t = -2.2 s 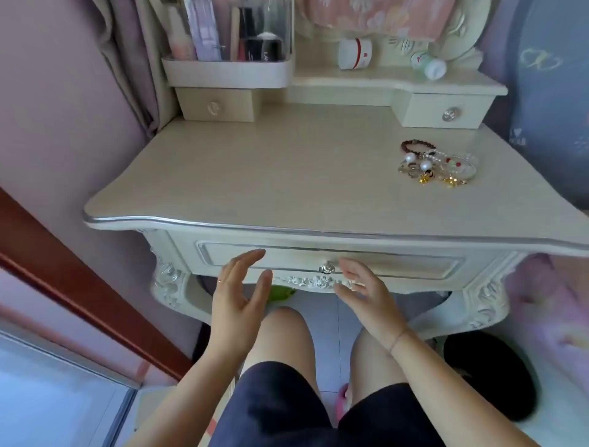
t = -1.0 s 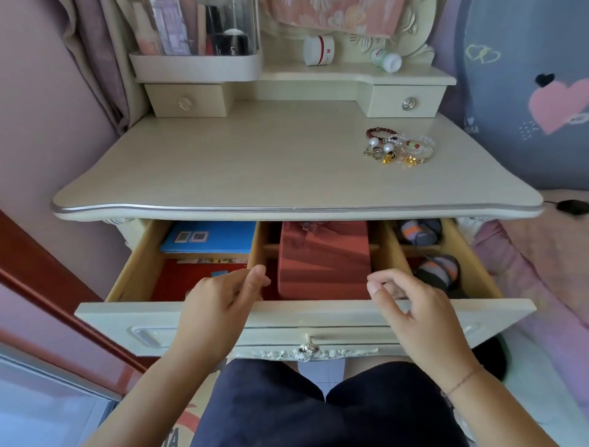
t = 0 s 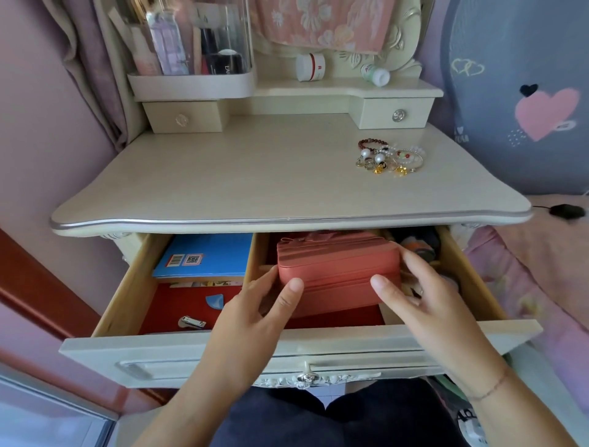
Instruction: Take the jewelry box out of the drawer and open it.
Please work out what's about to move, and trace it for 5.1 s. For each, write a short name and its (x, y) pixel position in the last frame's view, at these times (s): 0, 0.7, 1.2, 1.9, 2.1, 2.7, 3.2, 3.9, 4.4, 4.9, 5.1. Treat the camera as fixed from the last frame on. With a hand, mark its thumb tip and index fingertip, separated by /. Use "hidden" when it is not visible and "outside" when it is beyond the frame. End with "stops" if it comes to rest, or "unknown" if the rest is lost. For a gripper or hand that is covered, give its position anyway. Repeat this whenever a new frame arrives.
wide cream drawer with crystal knob: (306, 359) (306, 359) (306, 359) (303, 308) (301, 277) (297, 252) stops
red zippered jewelry box: (338, 274) (307, 186) (303, 170) (303, 170) (303, 170) (303, 170) (303, 170) (314, 170) stops
left hand: (299, 275)/(306, 277) (276, 203)/(276, 187) (290, 245)/(258, 187) (283, 280)/(249, 213) (272, 249)/(252, 206) (256, 238)/(249, 205) (270, 174)/(256, 157) (260, 147)/(258, 140) (265, 138)/(280, 147) (256, 161)/(262, 160) (247, 160)/(253, 163)
right hand: (375, 276)/(371, 242) (332, 209)/(344, 167) (320, 258)/(356, 182) (327, 290)/(361, 202) (327, 251)/(359, 206) (346, 232)/(363, 201) (314, 185)/(336, 148) (336, 157)/(333, 145) (334, 160)/(335, 145) (331, 158)/(332, 146) (320, 172)/(331, 145)

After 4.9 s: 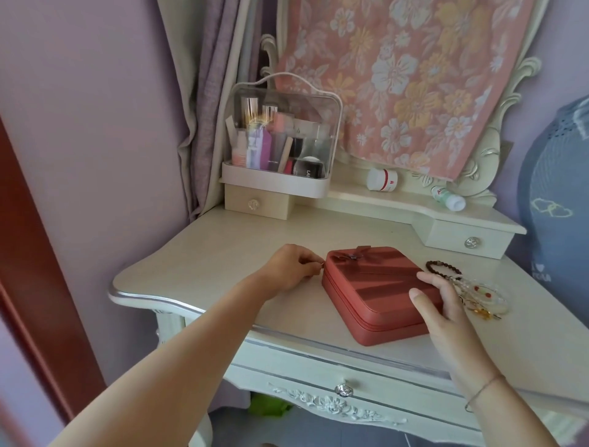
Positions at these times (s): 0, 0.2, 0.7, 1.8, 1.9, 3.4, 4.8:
red zippered jewelry box: (379, 292) (378, 294) (374, 290) (369, 285) (369, 285) (327, 279) (355, 289)
left hand: (318, 264)/(324, 264) (310, 262)/(315, 266) (324, 310)/(334, 310) (355, 290)/(357, 267) (356, 294)/(356, 267) (356, 302)/(360, 278) (325, 225)/(323, 205)
right hand: (406, 288)/(410, 274) (399, 309)/(407, 272) (382, 304)/(413, 271) (344, 322)/(353, 330) (348, 323)/(355, 333) (396, 288)/(400, 298) (395, 251)/(392, 229)

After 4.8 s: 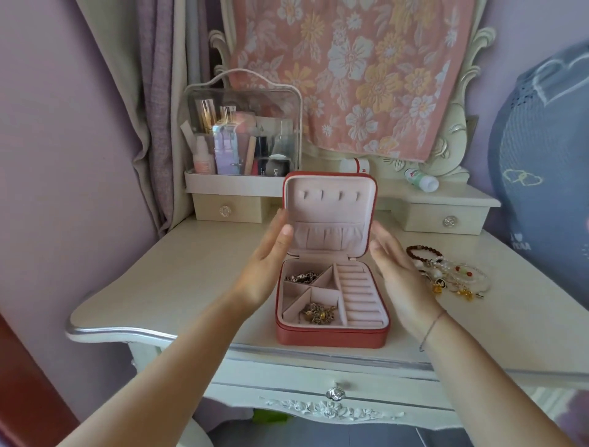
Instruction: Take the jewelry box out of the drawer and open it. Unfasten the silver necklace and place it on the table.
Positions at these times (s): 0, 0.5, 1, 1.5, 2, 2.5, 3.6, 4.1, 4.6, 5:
red zippered jewelry box: (330, 290) (329, 285) (323, 281) (324, 283) (323, 282) (249, 262) (227, 255) stops
thin silver necklace: (318, 312) (318, 312) (318, 312) (316, 317) (315, 289) (331, 237) (350, 253) (346, 261) (345, 249) (348, 238)
chain with gold charms: (318, 315) (318, 315) (318, 315) (315, 320) (315, 304) (331, 253) (352, 268) (344, 271) stops
left hand: (290, 226)/(289, 205) (296, 228)/(288, 215) (302, 237)/(285, 217) (294, 267)/(286, 222) (298, 270)/(290, 222) (241, 250)/(235, 206) (336, 227)/(350, 236) (349, 250)/(352, 245) (336, 241)/(349, 230) (343, 229)/(349, 215)
right hand: (368, 244)/(364, 221) (351, 251)/(356, 231) (313, 312)/(296, 294) (316, 314)/(301, 310) (322, 288)/(314, 279) (329, 241)/(328, 228) (352, 255)/(346, 247) (348, 253)/(346, 249) (359, 239)/(351, 233) (345, 237)/(345, 246)

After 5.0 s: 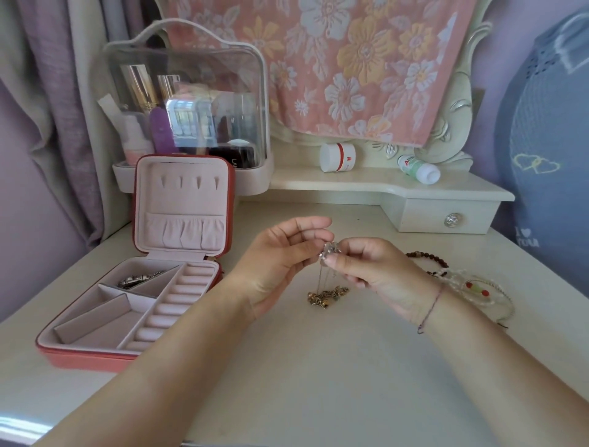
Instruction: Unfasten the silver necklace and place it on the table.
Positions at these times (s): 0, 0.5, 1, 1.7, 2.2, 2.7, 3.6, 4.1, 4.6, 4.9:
thin silver necklace: (329, 253) (357, 229) (362, 228) (350, 283) (350, 262) (369, 253) (349, 274) (355, 265) (354, 278) (353, 282)
chain with gold charms: (327, 297) (335, 298) (308, 282) (319, 270) (312, 264) (335, 257) (330, 255) (333, 257) (330, 255) (328, 258)
left hand: (321, 243)/(328, 223) (352, 269)/(354, 259) (332, 248)/(330, 264) (324, 254)/(331, 244) (314, 245)/(320, 244) (332, 256)/(334, 262) (323, 247)/(324, 255) (328, 254)/(327, 256) (332, 248)/(333, 249) (324, 243)/(326, 247)
right hand: (323, 256)/(324, 265) (357, 224)/(342, 221) (386, 208)/(368, 204) (332, 257)/(329, 266) (343, 244)/(347, 254) (361, 223)/(364, 241) (333, 251)/(337, 258) (349, 241)/(351, 248) (341, 258)/(342, 270) (335, 263)/(332, 275)

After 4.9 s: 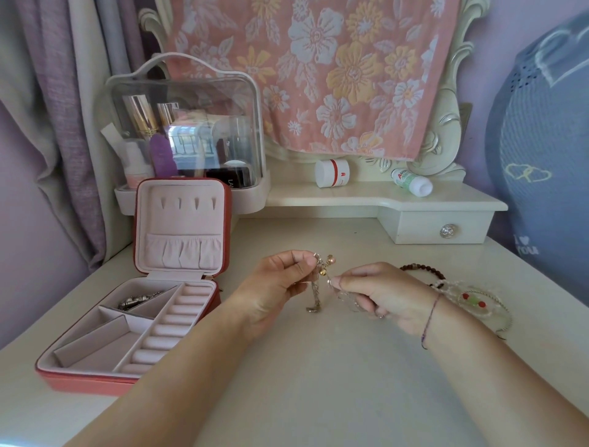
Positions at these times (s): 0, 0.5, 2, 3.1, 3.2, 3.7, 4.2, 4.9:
thin silver necklace: (348, 297) (341, 309) (341, 298) (331, 286) (333, 285) (337, 283) (335, 275) (336, 270)
chain with gold charms: (318, 276) (311, 277) (244, 296) stops
left hand: (318, 260)/(320, 263) (316, 262)/(319, 263) (344, 305)/(348, 290) (321, 250)/(329, 257) (325, 252)/(329, 258) (333, 252)/(346, 279) (336, 273)/(340, 277) (330, 270)/(333, 270)
right hand: (330, 278)/(327, 290) (322, 294)/(330, 291) (351, 291)/(326, 277) (335, 269)/(322, 264) (337, 270)/(322, 268) (336, 260)/(328, 265) (335, 265)/(327, 268) (346, 272)/(352, 257)

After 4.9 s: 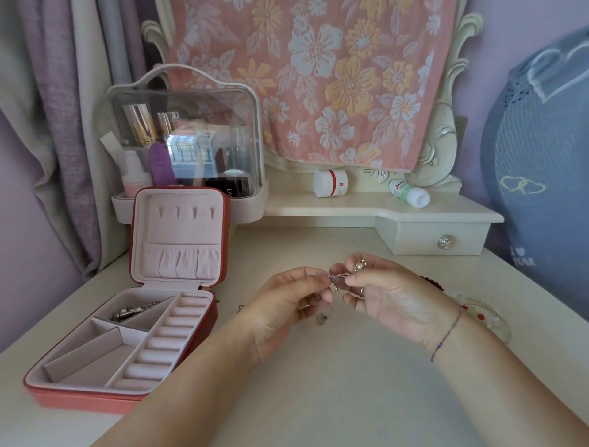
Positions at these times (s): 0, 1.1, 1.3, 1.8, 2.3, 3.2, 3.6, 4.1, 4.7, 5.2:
thin silver necklace: (335, 282) (325, 291) (326, 290) (325, 285) (337, 288) (346, 276) (359, 262) (350, 267) (339, 286) (330, 289)
left hand: (328, 281)/(332, 282) (327, 269)/(325, 284) (327, 270)/(329, 284) (325, 267)/(334, 282) (321, 267)/(328, 284) (290, 245)/(287, 273) (281, 246)/(276, 271) (309, 271)/(308, 296) (334, 267)/(343, 278) (330, 274)/(331, 280)
right hand: (345, 284)/(351, 269) (334, 267)/(332, 278) (338, 272)/(330, 276) (333, 276)/(325, 271) (348, 253)/(336, 259) (369, 240)/(361, 248) (373, 240)/(363, 248) (376, 233)/(366, 241) (349, 252)/(333, 259) (340, 258)/(331, 267)

